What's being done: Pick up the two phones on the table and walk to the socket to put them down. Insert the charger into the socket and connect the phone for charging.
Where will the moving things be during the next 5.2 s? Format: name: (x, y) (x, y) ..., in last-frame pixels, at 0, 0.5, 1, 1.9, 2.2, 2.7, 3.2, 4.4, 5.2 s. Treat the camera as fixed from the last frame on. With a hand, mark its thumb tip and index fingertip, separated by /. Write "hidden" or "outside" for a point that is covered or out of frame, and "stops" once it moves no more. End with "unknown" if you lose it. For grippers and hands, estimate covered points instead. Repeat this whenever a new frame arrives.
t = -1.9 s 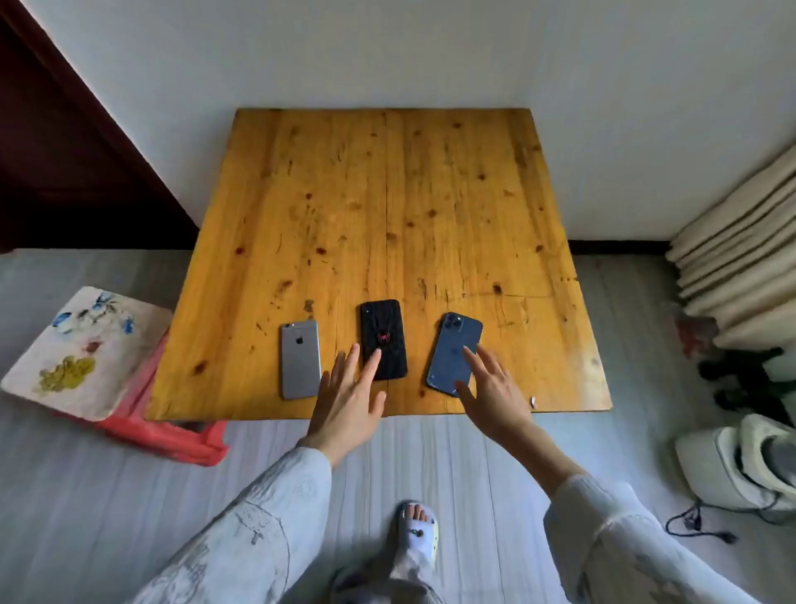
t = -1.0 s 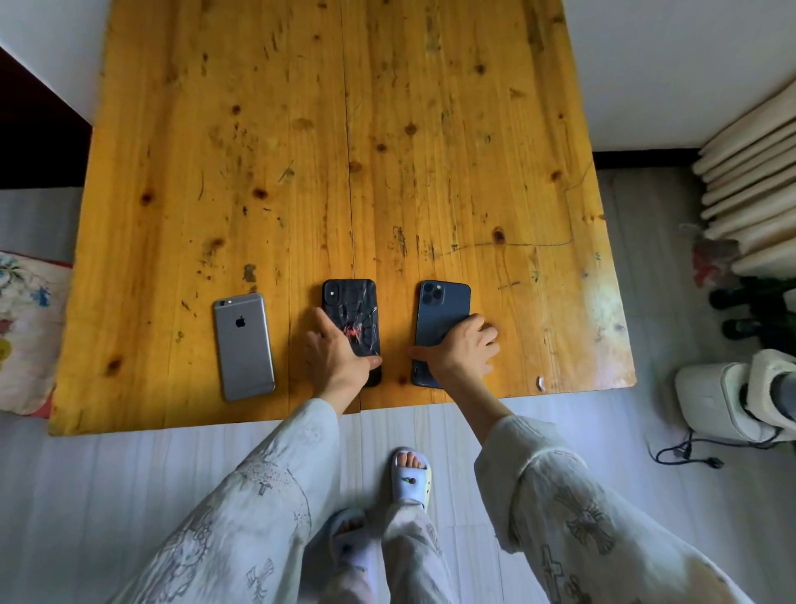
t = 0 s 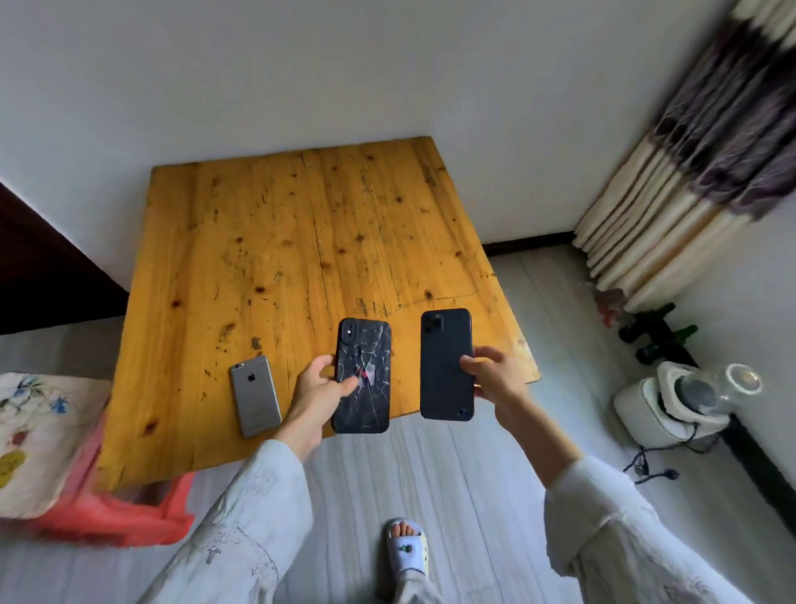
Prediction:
black phone with red spider emblem: (362, 376) outside hidden hidden hidden hidden hidden hidden hidden
blue iPhone: (446, 365) outside hidden hidden hidden hidden hidden hidden hidden
left hand: (356, 378)/(337, 355) outside/(723, 552) unknown
right hand: (462, 360)/(459, 355) outside unknown

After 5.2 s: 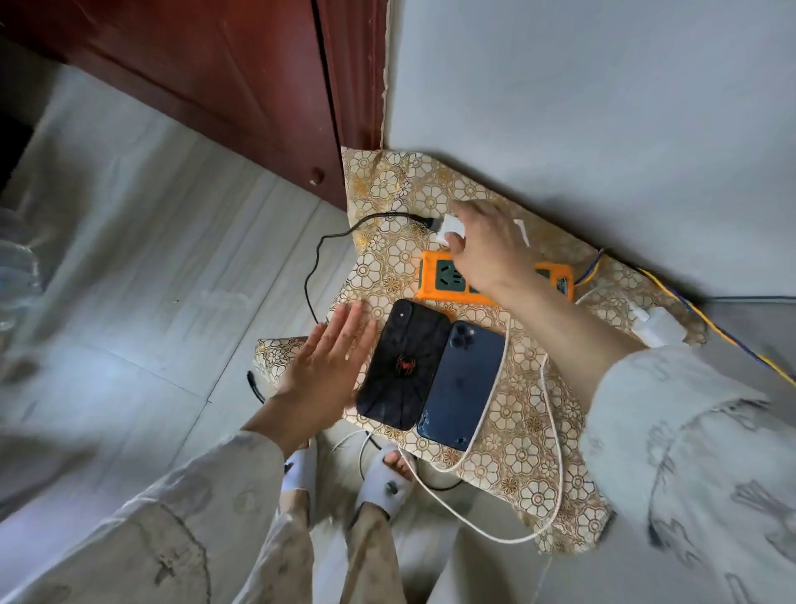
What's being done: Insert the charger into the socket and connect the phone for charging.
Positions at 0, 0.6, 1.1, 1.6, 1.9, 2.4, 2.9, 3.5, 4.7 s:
small white charger: (450, 229) (467, 246) (469, 259) (476, 269) (466, 273) (462, 273) (462, 274) hidden (467, 275)
black multi-head charging cable: (307, 293) (307, 293) (307, 293) (307, 293) (307, 293) (307, 293) (307, 293) (331, 290) (237, 362)
left hand: (356, 381)/(365, 310) (340, 359)/(370, 310) (336, 364)/(370, 309) (331, 371)/(369, 308) (328, 372)/(369, 308) (329, 371)/(368, 307) (336, 368)/(368, 308) (313, 351)/(310, 298) (229, 337)/(254, 320)
right hand: (450, 229)/(456, 193) (454, 247)/(456, 229) (469, 259)/(464, 228) (477, 287)/(477, 242) (469, 286)/(463, 248) (459, 292)/(461, 249) (454, 288)/(454, 250) (388, 273)/(395, 285) (252, 358)/(254, 368)

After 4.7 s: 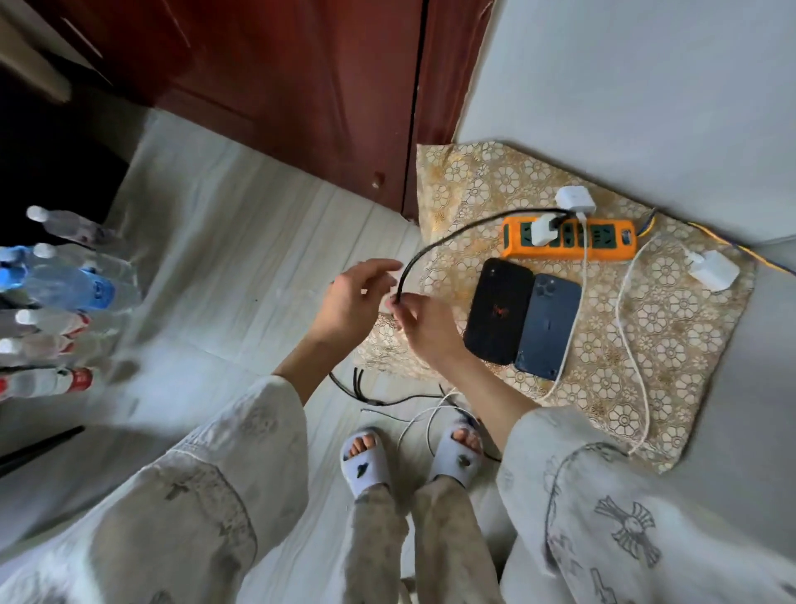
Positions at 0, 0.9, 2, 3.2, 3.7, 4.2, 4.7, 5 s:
black multi-head charging cable: (399, 293) (265, 294) hidden hidden hidden hidden hidden hidden
left hand: (384, 279)/(399, 267) (265, 245)/(293, 267) unknown
right hand: (391, 302)/(388, 313) (337, 373)/(330, 342) unknown

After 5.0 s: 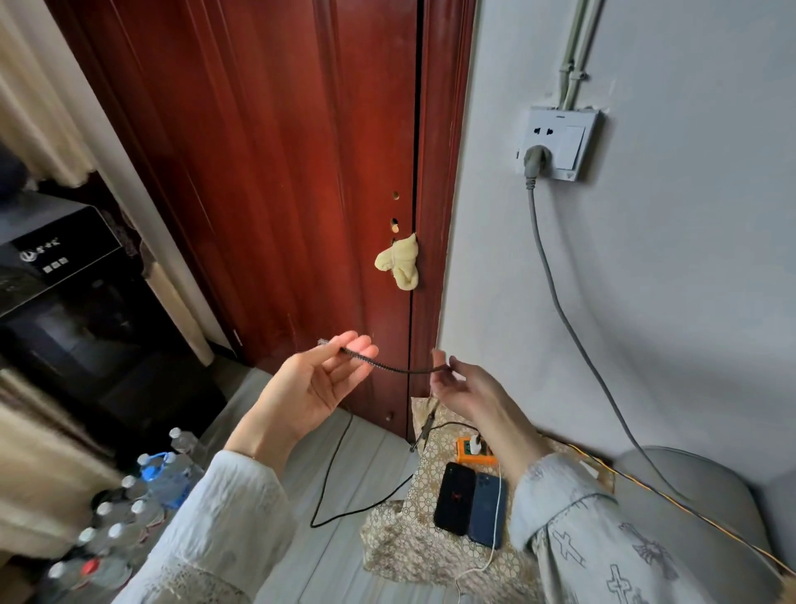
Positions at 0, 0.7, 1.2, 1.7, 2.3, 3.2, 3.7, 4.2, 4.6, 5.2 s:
black phone with red spider emblem: (455, 498) (455, 498) (455, 498) (455, 498) (455, 498) (455, 498) (455, 498) (454, 495) (447, 495) (433, 492)
black multi-head charging cable: (379, 365) (439, 425) (422, 429) (459, 419) (454, 458) (437, 486) (404, 489) (390, 532) (384, 525) (389, 520)
left hand: (342, 340)/(360, 335) (413, 363)/(432, 382) (429, 406)/(444, 403) (403, 369)/(409, 364) (417, 370)/(428, 363) (391, 420)/(396, 400) (409, 467)/(420, 470) (379, 516)/(386, 515) (376, 514)/(383, 514) (401, 504)/(406, 499)
right hand: (445, 359)/(439, 355) (429, 433)/(424, 449) (476, 371)/(451, 389) (443, 376)/(432, 378) (439, 399)/(430, 410) (435, 410)/(436, 422) (439, 449)/(435, 450) (437, 484)/(471, 494) (427, 489)/(467, 484) (428, 472)/(433, 490)

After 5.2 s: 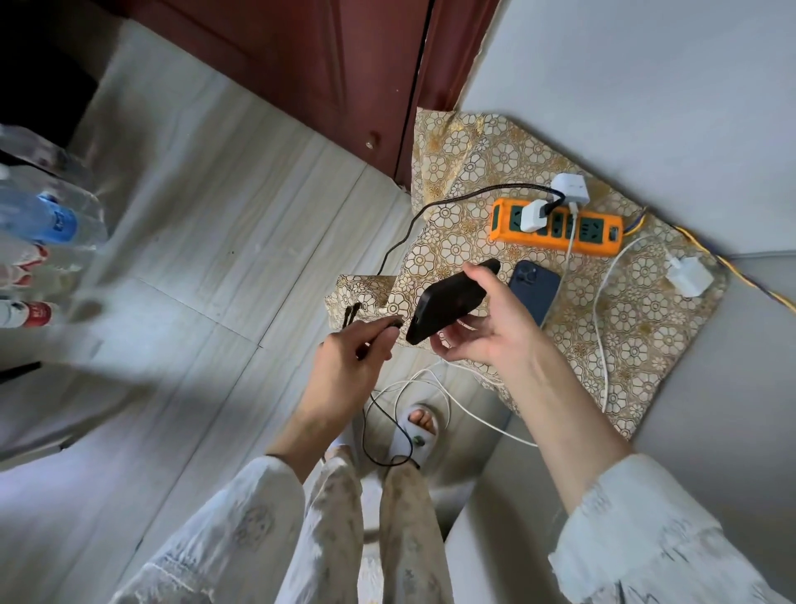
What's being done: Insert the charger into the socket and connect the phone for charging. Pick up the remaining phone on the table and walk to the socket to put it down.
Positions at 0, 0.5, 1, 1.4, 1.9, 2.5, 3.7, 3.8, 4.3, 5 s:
black phone with red spider emblem: (451, 300) (460, 304) (454, 305) (462, 290) (466, 267) (451, 275) (413, 502) (413, 502) hidden hidden
black multi-head charging cable: (367, 374) (380, 386) (377, 373) (370, 359) (312, 297) (189, 579) (189, 579) (189, 579) hidden hidden
left hand: (392, 329)/(402, 317) (398, 335)/(404, 332) (394, 331)/(399, 337) (382, 353)/(380, 342) (294, 291)/(312, 271) (354, 339)/(385, 291) outside unknown
right hand: (449, 269)/(451, 295) (453, 273)/(456, 295) (443, 274)/(442, 302) (450, 264)/(458, 286) (456, 238)/(459, 262) (421, 259)/(486, 267) outside unknown

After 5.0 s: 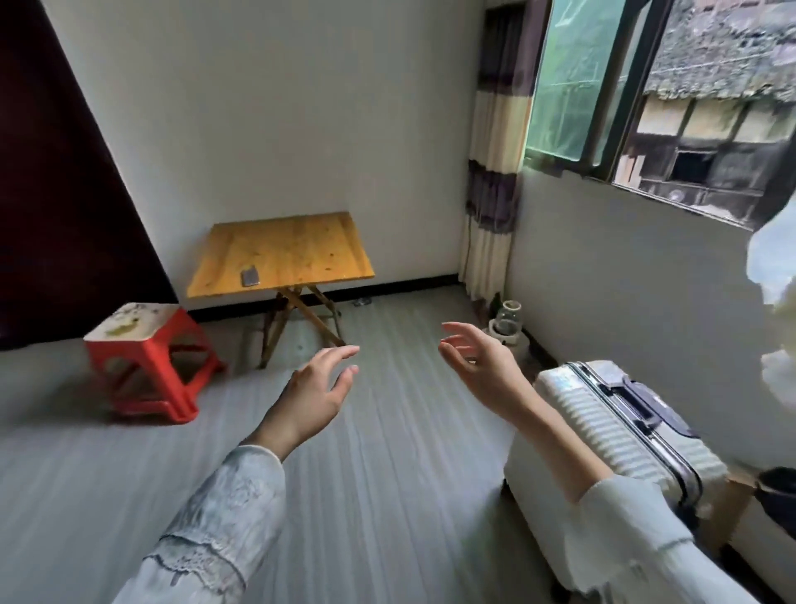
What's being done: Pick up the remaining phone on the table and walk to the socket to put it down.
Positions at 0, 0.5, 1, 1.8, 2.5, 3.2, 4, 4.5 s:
silver-gray iPhone: (250, 276) (250, 276) (250, 276) (250, 276) (250, 279) (286, 243) (470, 348) outside
left hand: (354, 364)/(362, 343) (256, 274)/(259, 264) (226, 249)/(228, 245) (227, 275)/(227, 272) (227, 289)/(223, 278) (266, 247)/(271, 247) (468, 294)/(487, 295) outside
right hand: (439, 346)/(437, 328) (306, 247)/(308, 239) (267, 230)/(269, 226) (253, 259)/(259, 261) (240, 281)/(260, 277) (290, 241)/(288, 240) (474, 339)/(480, 343) outside

